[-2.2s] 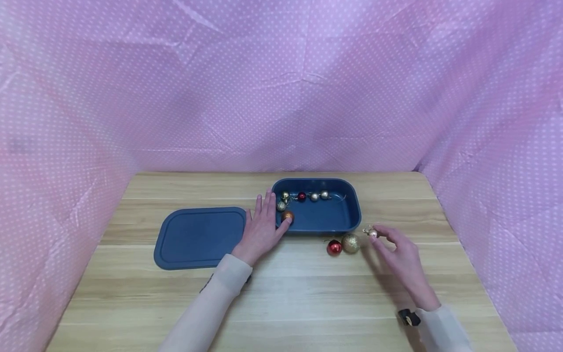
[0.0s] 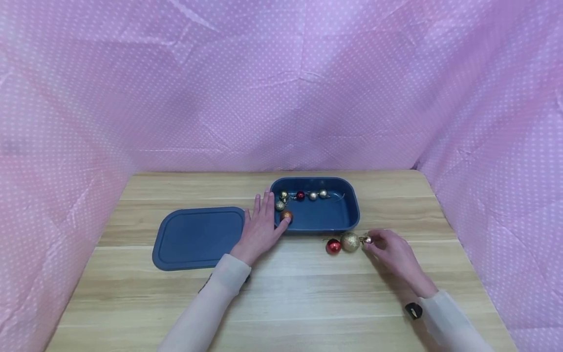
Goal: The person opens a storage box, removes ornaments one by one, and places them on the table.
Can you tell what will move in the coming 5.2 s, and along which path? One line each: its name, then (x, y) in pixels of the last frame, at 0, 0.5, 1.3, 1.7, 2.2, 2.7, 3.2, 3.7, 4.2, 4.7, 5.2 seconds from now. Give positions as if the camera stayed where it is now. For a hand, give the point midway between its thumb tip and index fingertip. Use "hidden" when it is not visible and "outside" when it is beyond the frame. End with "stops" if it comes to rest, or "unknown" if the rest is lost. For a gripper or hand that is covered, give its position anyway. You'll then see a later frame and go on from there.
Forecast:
orange glitter ornament: (286, 216) (286, 216) (286, 216) (286, 216) (286, 216) (286, 216) (286, 216) (287, 216) (288, 216) (293, 214) (299, 217)
right hand: (367, 242) (377, 227) (357, 208) (351, 207) stops

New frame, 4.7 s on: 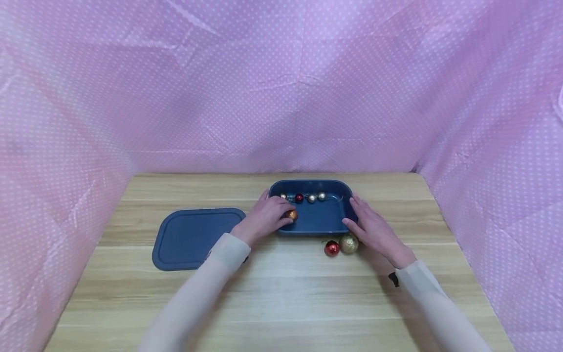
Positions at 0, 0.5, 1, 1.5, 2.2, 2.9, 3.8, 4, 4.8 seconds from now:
orange glitter ornament: (292, 215) (297, 218) (301, 228) (304, 242) (308, 252) (312, 252) stops
left hand: (292, 218) (297, 219) (301, 230) (302, 247) (309, 256) (313, 256) (314, 255) (314, 256) (288, 218)

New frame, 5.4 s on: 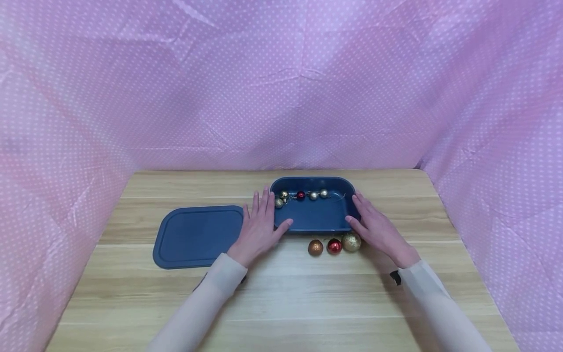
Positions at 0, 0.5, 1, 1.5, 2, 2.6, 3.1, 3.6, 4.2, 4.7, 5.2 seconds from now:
small matte gold ornament: (324, 194) (324, 194) (324, 194) (324, 194) (322, 194) (322, 198) (326, 195) (332, 194) (345, 198) (354, 202) (367, 208)
right hand: (351, 208) (340, 198) (323, 196) (319, 196) (321, 195) (321, 198) (324, 194) (331, 194) (344, 197) (354, 202) (367, 208)

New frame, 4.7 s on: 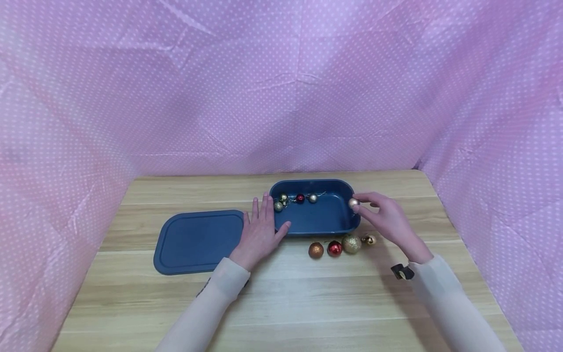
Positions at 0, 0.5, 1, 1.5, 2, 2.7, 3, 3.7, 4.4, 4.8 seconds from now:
small matte gold ornament: (353, 203) (365, 209) (377, 218) (386, 224) (388, 232) (386, 236) (384, 237) stops
right hand: (353, 203) (366, 209) (377, 218) (388, 224) (391, 233) (389, 235) (387, 236) (386, 237) (385, 237) (388, 233)

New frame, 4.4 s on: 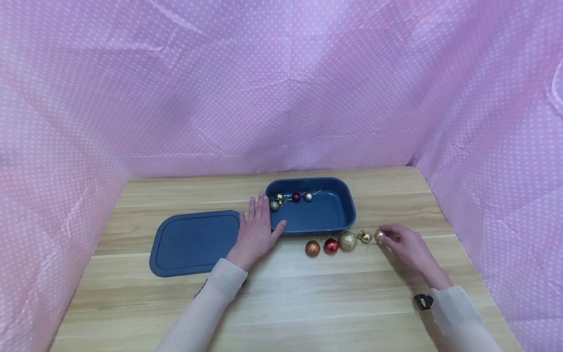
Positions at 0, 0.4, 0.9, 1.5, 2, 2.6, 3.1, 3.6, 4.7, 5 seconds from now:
right hand: (380, 234) (383, 229) (371, 213) (332, 199) (311, 195) (301, 196) (303, 196) (304, 196) (308, 200) (310, 197)

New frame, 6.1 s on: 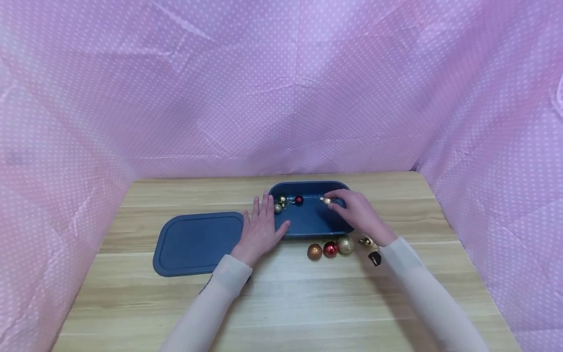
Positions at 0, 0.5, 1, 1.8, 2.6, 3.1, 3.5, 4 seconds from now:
small matte gold ornament: (327, 201) (335, 206) (347, 208) (367, 221) (375, 247) (372, 251) (369, 253) (368, 256)
right hand: (326, 202) (334, 207) (347, 208) (369, 224) (378, 250) (374, 255) (371, 256) (369, 258)

